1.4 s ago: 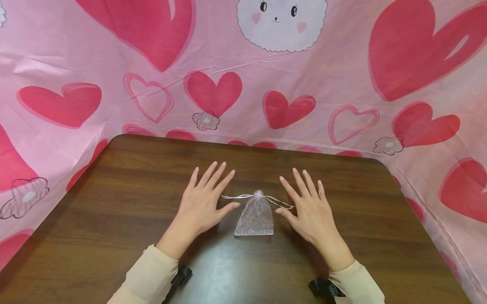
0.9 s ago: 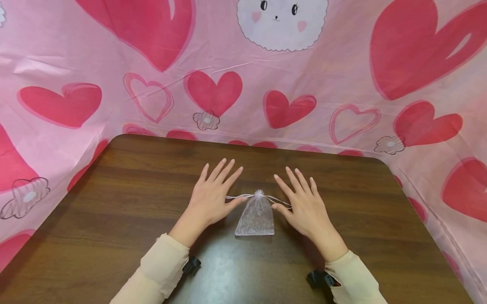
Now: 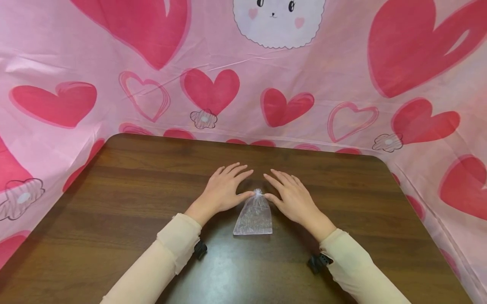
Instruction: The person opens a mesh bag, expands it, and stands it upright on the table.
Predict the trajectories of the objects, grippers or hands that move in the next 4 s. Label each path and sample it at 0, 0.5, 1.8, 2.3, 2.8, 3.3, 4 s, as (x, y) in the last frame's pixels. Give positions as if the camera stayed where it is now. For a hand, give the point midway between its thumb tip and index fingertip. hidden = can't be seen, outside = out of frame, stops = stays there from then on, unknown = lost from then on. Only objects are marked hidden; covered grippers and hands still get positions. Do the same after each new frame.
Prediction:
sheer white mesh drawstring bag: (254, 215) (254, 215) (258, 223) (253, 226) (251, 226) (246, 223) (247, 218)
left hand: (253, 184) (256, 191) (257, 196) (255, 198) (254, 204) (246, 205) (246, 205)
right hand: (265, 187) (263, 193) (260, 202) (262, 206) (262, 208) (258, 208) (253, 207)

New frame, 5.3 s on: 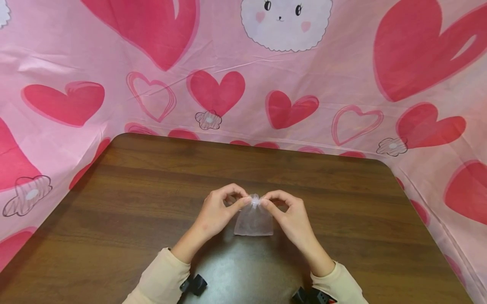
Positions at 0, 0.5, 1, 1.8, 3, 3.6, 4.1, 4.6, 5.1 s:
right hand: (261, 204) (263, 203) (266, 201) (268, 202) (276, 202) (278, 204) (278, 207) (280, 210) (279, 213)

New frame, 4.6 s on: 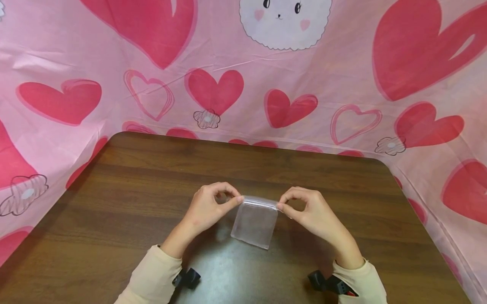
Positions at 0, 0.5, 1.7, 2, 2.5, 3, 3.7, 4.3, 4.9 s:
sheer white mesh drawstring bag: (256, 223) (254, 226) (254, 215) (254, 214) (251, 217) (251, 208) (257, 200) (254, 194) (260, 189)
left hand: (241, 201) (241, 203) (241, 202) (241, 201) (241, 196) (239, 191) (243, 196) (239, 190) (245, 197)
right hand: (278, 209) (278, 213) (279, 210) (279, 209) (277, 204) (272, 205) (280, 193) (270, 199) (276, 193)

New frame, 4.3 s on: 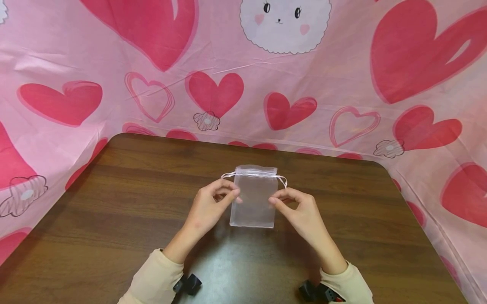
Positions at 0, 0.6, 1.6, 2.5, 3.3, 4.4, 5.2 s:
sheer white mesh drawstring bag: (254, 197) (260, 192) (264, 199) (256, 203) (253, 206) (257, 209) (255, 220)
left hand: (239, 192) (245, 199) (239, 194) (241, 196) (241, 197) (250, 208) (255, 214)
right hand: (270, 201) (276, 195) (278, 194) (275, 197) (269, 199) (264, 206) (258, 214)

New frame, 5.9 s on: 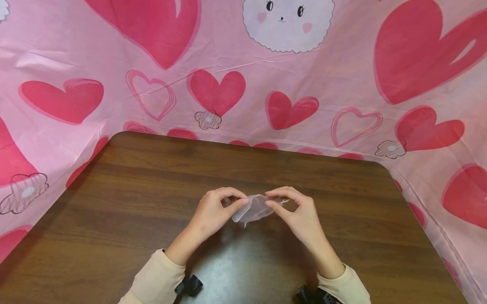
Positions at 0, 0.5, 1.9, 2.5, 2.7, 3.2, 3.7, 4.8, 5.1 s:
right hand: (267, 200) (265, 201) (263, 203) (261, 205) (259, 207) (259, 207) (255, 209) (258, 211) (258, 209)

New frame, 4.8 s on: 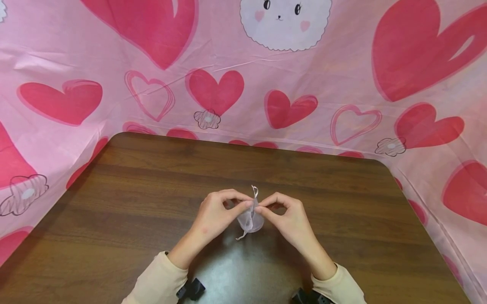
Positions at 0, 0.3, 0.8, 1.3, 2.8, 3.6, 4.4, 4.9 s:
sheer white mesh drawstring bag: (251, 217) (252, 214) (248, 209) (252, 207) (250, 207) (252, 210) (250, 212) (252, 220)

